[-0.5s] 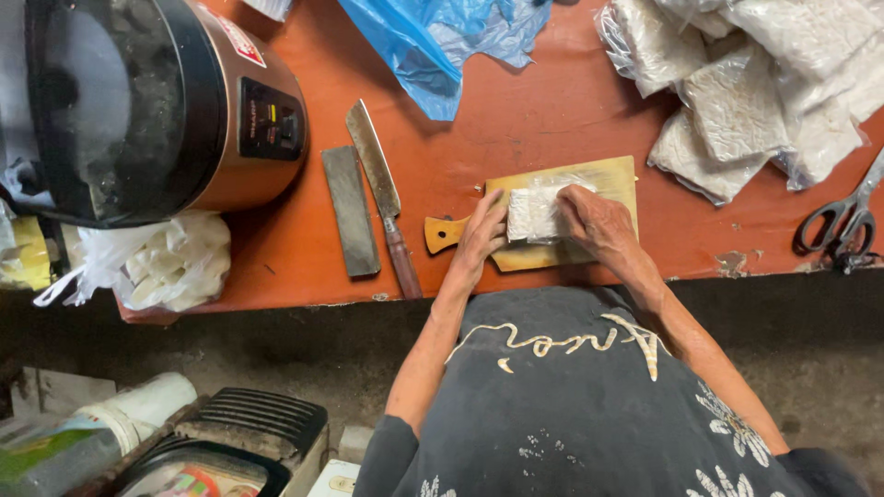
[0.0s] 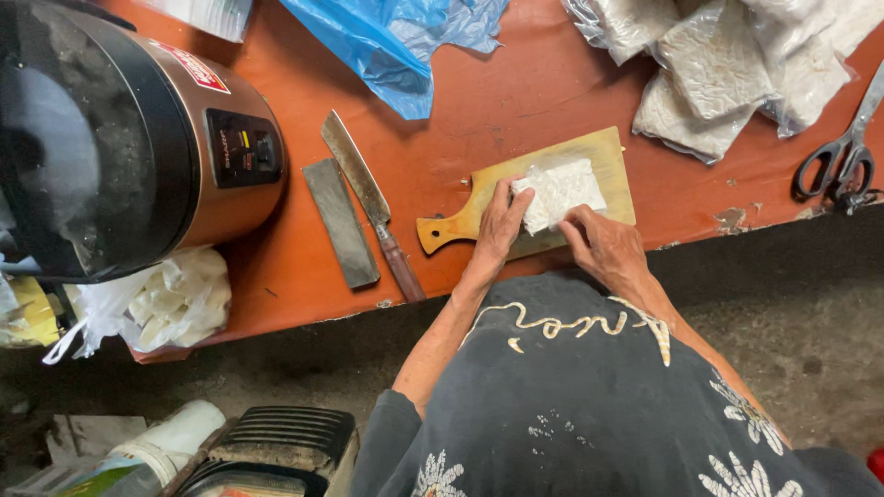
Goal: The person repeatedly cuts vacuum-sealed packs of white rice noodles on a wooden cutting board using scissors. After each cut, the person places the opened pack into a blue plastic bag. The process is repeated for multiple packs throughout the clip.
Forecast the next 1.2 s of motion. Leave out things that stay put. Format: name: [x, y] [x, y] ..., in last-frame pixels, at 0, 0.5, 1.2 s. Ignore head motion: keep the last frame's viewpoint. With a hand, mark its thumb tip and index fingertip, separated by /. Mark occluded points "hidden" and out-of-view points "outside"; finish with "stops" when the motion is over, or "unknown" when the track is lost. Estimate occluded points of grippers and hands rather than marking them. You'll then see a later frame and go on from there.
left hand: [527, 192]/[525, 177] [523, 196]/[520, 182] [544, 212]/[544, 183]
right hand: [562, 227]/[570, 223] [555, 234]/[565, 219] [561, 201]/[568, 182]

